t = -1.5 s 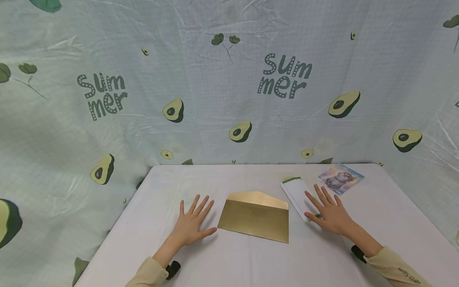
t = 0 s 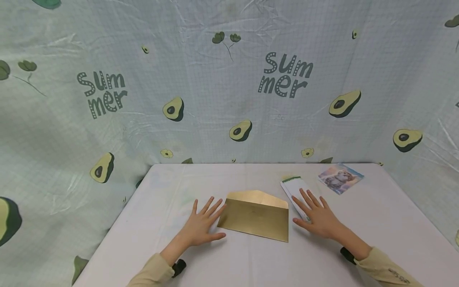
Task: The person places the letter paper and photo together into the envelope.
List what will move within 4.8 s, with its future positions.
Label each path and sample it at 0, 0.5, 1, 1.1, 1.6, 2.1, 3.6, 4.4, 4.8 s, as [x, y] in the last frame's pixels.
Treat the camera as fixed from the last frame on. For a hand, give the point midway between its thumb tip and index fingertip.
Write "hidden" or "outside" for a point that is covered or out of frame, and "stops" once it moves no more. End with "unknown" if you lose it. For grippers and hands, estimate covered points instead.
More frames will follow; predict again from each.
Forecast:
right hand: [290, 209] [282, 209] [275, 211] [274, 212] [270, 220] stops

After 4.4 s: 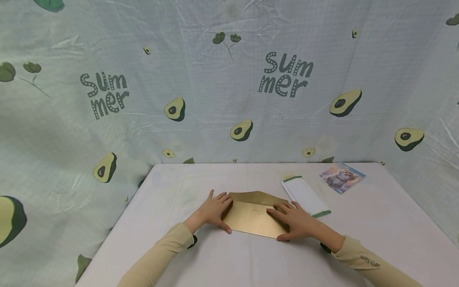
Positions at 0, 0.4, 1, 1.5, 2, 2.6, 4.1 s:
right hand: [268, 223] [269, 222] [268, 212] [274, 208] [285, 201] [314, 184] [350, 175]

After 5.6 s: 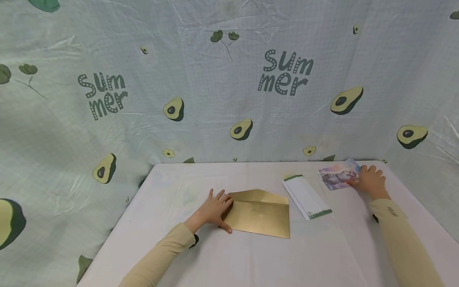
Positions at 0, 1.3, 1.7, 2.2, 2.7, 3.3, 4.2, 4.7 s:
pastel animal photo: [341, 175] [348, 179] [345, 180] [339, 179] [327, 179] [308, 175] [282, 180] [279, 186]
right hand: [353, 178] [365, 182] [363, 179] [353, 180] [343, 181] [327, 175] [301, 175] [296, 173]

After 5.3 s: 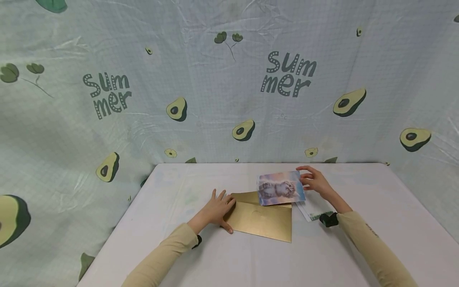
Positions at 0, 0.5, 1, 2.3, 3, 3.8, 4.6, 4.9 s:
pastel animal photo: [281, 188] [275, 194] [268, 197] [265, 202] [265, 205] stops
right hand: [295, 174] [286, 180] [280, 184] [278, 195] [276, 200] [272, 205] stops

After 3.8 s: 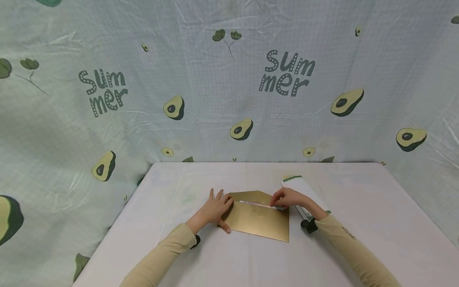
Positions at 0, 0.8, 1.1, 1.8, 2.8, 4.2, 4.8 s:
right hand: [270, 205] [267, 205] [267, 205] [276, 198] [295, 182] [296, 179] [300, 179]

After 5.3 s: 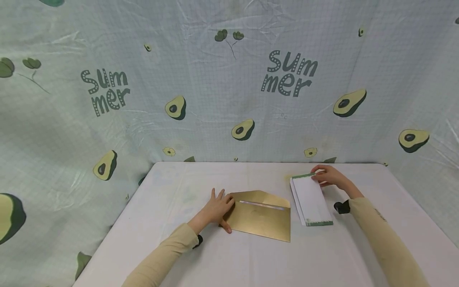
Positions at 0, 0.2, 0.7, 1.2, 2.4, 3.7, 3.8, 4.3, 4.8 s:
white letter paper with green borders: [311, 200] [313, 201] [312, 203] [313, 204] [313, 188] [299, 187] [301, 189] [302, 194] [292, 195]
right hand: [308, 176] [312, 175] [319, 177] [326, 180] [330, 184] [320, 176] [321, 176] [320, 182] [309, 183]

